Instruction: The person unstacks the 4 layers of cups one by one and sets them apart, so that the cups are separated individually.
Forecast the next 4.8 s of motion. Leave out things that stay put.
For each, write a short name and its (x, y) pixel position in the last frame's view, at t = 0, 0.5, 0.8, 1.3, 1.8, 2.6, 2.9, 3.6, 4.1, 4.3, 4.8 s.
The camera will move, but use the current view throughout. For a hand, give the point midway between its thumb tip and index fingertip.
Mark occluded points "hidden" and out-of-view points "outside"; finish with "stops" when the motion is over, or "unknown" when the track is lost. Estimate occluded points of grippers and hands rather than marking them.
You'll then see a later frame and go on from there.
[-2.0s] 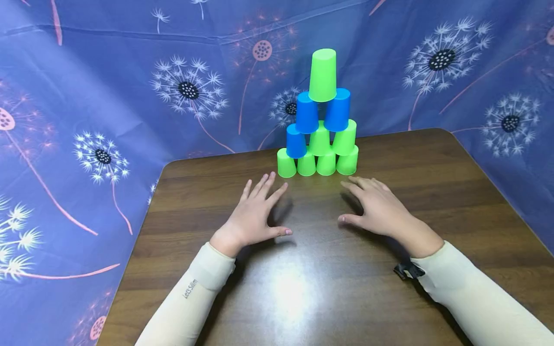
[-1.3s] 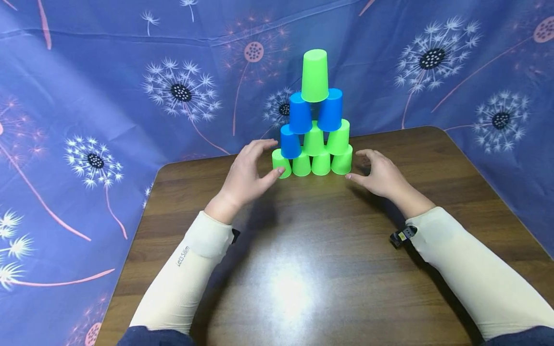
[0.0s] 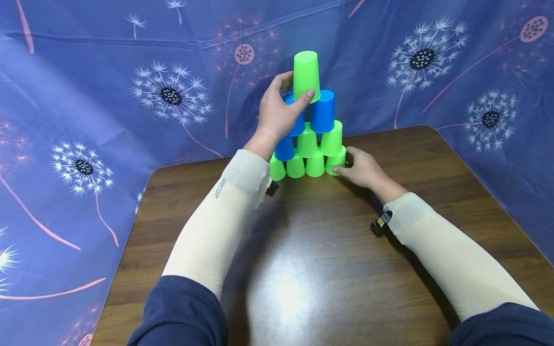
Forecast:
green plastic cup: (306, 77) (307, 77) (306, 75) (278, 78) (229, 118) (197, 172) (187, 181) (174, 188) stops
left hand: (308, 78) (309, 80) (309, 80) (282, 86) (236, 123) (202, 177) (191, 185) (176, 192) (175, 195) (174, 193) (160, 162)

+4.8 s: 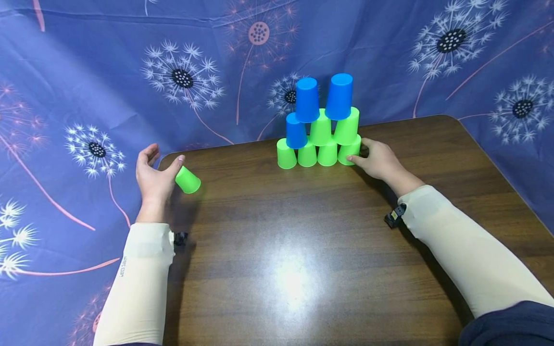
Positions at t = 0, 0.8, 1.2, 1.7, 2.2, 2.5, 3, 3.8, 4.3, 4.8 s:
blue plastic cup: (307, 100) (307, 100) (307, 100) (307, 100) (310, 98) (311, 98) (310, 97) (256, 122) (229, 156) (204, 183)
left hand: (171, 149) (253, 117) (273, 113) (299, 102) (310, 99) (311, 98) (312, 98) (259, 125) (233, 159) (206, 186)

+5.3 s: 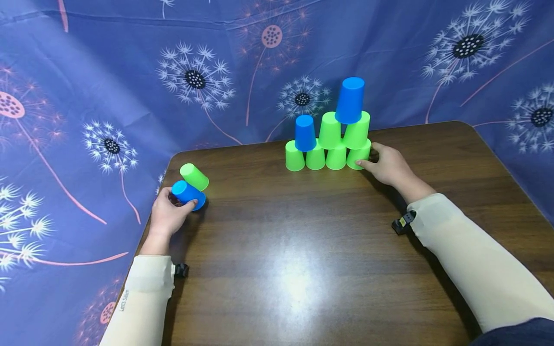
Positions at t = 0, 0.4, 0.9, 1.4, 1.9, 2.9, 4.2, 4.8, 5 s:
blue plastic cup: (350, 100) (350, 100) (350, 100) (350, 100) (350, 100) (350, 100) (351, 100) (333, 92) (325, 92)
left hand: (189, 197) (186, 200) (186, 202) (174, 178) (230, 140) (324, 107) (357, 98) (338, 92) (329, 92)

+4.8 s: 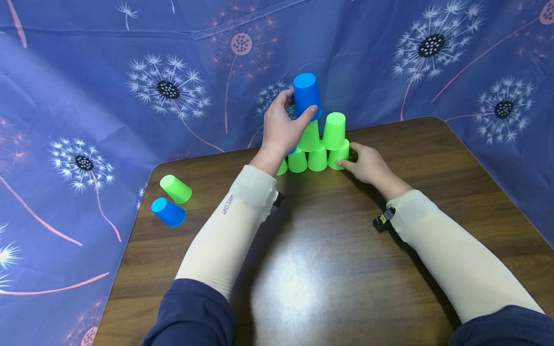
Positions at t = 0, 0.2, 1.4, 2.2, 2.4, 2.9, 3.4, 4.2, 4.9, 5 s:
blue plastic cup: (306, 95) (298, 96) (218, 163) (199, 184) (196, 184) (195, 185) (188, 185) stops
blue plastic cup: (292, 150) (292, 150) (292, 150) (292, 150) (292, 150) (292, 150) (292, 150) (292, 150) (277, 136) (277, 136)
left hand: (310, 95) (301, 95) (224, 164) (202, 184) (199, 184) (199, 184) (196, 159) (260, 138) (283, 131) (284, 131)

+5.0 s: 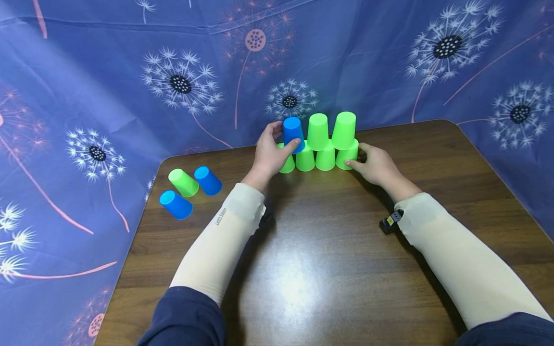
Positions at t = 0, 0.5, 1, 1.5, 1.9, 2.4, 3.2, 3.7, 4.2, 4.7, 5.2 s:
blue plastic cup: (293, 134) (293, 134) (293, 133) (281, 135) (261, 147) (237, 168) (212, 191) (206, 197) stops
left hand: (294, 129) (297, 127) (297, 128) (286, 130) (264, 142) (241, 164) (216, 188) (209, 193) (204, 191) (209, 166) (245, 153)

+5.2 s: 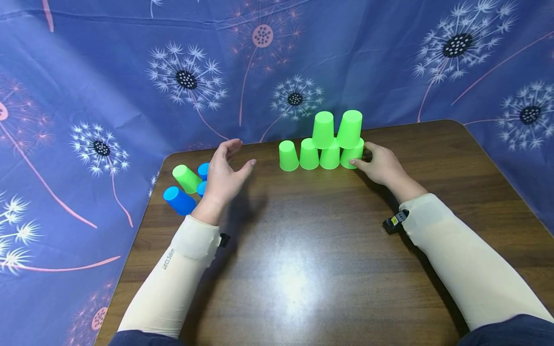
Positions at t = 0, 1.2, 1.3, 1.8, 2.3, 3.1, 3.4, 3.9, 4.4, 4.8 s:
green plastic cup: (323, 130) (323, 130) (323, 130) (323, 128) (323, 128) (309, 131) (289, 138) (252, 160) (220, 173) (187, 185)
left hand: (250, 150) (313, 131) (317, 130) (324, 127) (328, 125) (314, 129) (294, 137) (257, 159) (223, 173) (189, 185)

